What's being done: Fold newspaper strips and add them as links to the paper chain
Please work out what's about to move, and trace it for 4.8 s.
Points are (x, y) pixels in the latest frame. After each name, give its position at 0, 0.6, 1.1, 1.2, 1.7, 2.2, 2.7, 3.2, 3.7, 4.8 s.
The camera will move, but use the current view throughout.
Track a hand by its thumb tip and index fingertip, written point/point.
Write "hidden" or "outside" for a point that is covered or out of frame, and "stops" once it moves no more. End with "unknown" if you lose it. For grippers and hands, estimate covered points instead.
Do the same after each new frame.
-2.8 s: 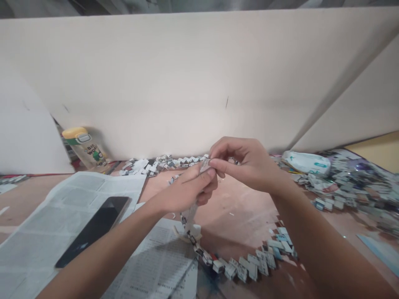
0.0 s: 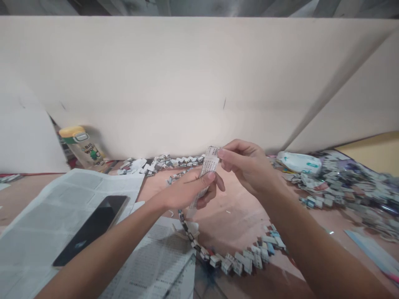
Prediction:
printed newspaper strip: (206, 171) (207, 161) (212, 155) (212, 153) (214, 155) (209, 151) (173, 156) (167, 162) (177, 157) (204, 167)
left hand: (217, 172)/(222, 193) (213, 166)/(218, 185) (212, 164)/(217, 180) (212, 163)/(217, 179) (215, 167)/(227, 180) (212, 161)/(219, 164) (173, 136)/(178, 142) (178, 145)/(169, 159) (164, 134)/(191, 143) (194, 176)/(198, 179)
right hand: (218, 152)/(222, 157) (211, 163)/(218, 170) (216, 155)/(220, 162) (211, 160)/(218, 167) (217, 151)/(221, 158) (206, 163)/(215, 170) (193, 196)/(197, 200) (185, 181)/(176, 192) (180, 181)/(188, 189) (217, 163)/(217, 162)

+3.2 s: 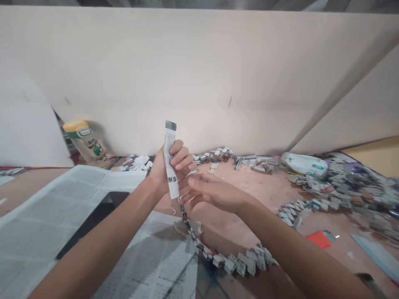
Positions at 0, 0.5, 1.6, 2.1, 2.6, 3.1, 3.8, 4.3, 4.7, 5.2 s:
printed newspaper strip: (171, 159) (181, 155) (208, 166) (207, 168) (206, 164) (212, 160) (210, 162) (207, 162) (210, 159) (212, 159)
left hand: (183, 143)/(173, 156) (169, 131)/(196, 141) (198, 174)/(202, 178) (198, 174)/(202, 179) (190, 171)/(196, 172) (211, 166)/(209, 181) (216, 163)/(214, 175) (213, 165)/(203, 176) (212, 164)/(208, 175) (213, 163)/(205, 177)
right hand: (189, 180)/(180, 191) (184, 179)/(192, 188) (222, 162)/(221, 162) (214, 169)/(212, 170) (217, 165)/(216, 168) (223, 156)/(212, 149) (216, 155)/(211, 154) (221, 161)/(216, 161) (219, 158)/(221, 158) (220, 157)/(223, 158)

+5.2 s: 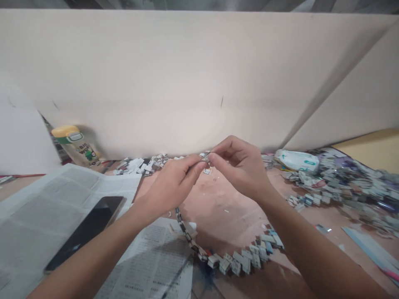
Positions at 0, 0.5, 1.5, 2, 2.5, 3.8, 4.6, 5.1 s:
printed newspaper strip: (203, 159) (203, 158) (204, 167) (211, 166) (206, 170) (207, 169) (221, 141) (210, 157)
left hand: (204, 163)/(197, 178) (203, 163)/(201, 178) (195, 172)/(189, 183) (197, 174)/(189, 186) (204, 178)/(198, 181) (187, 173)/(178, 183) (196, 162)/(192, 178) (193, 173)/(188, 189)
right hand: (211, 157)/(213, 158) (210, 157)/(207, 151) (216, 164)/(214, 167) (232, 160)/(231, 162) (214, 171)/(209, 176) (229, 165)/(227, 169) (207, 155)/(210, 163) (232, 133)/(235, 146)

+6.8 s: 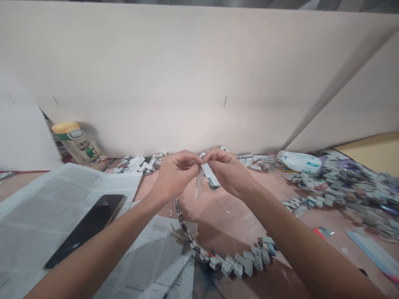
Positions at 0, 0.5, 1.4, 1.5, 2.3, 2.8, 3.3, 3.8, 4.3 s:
printed newspaper strip: (206, 171) (197, 174) (193, 155) (193, 155) (194, 158) (192, 159) (191, 159) stops
left hand: (202, 165)/(203, 164) (205, 160)/(204, 156) (198, 154)/(194, 164) (198, 154)/(195, 164) (200, 157)/(196, 166) (197, 154)/(194, 164) (195, 151)/(191, 161) (193, 148)/(190, 157) (183, 141)/(180, 149)
right hand: (205, 161)/(207, 162) (203, 163)/(205, 161) (194, 168)/(203, 170) (194, 169)/(202, 170) (194, 172)/(199, 180) (193, 174)/(203, 183) stops

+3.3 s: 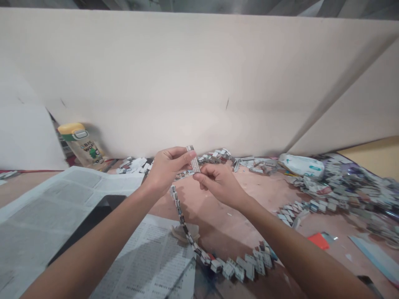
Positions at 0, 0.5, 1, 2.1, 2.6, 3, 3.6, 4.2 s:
printed newspaper strip: (193, 160) (194, 162) (192, 162) (202, 164) (193, 165) (205, 153) (203, 154) (206, 143)
left hand: (198, 153)/(194, 162) (196, 150)/(192, 158) (186, 142)/(183, 150) (200, 170)/(204, 170) (195, 159)/(198, 151) (201, 161)/(200, 154) (197, 163)/(205, 163) (199, 164)/(202, 165)
right hand: (194, 174)/(205, 186) (196, 175)/(206, 187) (194, 177)/(205, 188) (205, 172)/(204, 159) (205, 174)/(190, 174) (213, 163)/(200, 157) (210, 165)/(200, 161) (208, 166)/(203, 166)

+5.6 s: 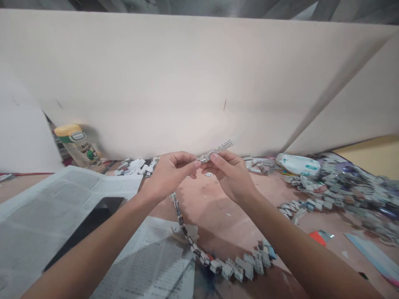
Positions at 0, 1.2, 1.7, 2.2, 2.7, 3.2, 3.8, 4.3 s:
printed newspaper strip: (215, 151) (228, 159) (227, 161) (229, 162) (224, 169) (192, 175) (192, 174) (194, 161)
left hand: (206, 163)/(201, 166) (205, 164)/(200, 170) (204, 164)/(202, 163) (204, 160)/(202, 166) (205, 163)/(203, 166) (195, 153)/(188, 160) (199, 156)/(193, 159) (197, 154)/(192, 158)
right hand: (212, 155)/(211, 161) (209, 159)/(208, 160) (209, 157)/(207, 159) (209, 157)/(206, 159) (206, 163)/(205, 161) (202, 182)/(183, 182) (198, 184)/(186, 188) (195, 176)/(195, 177)

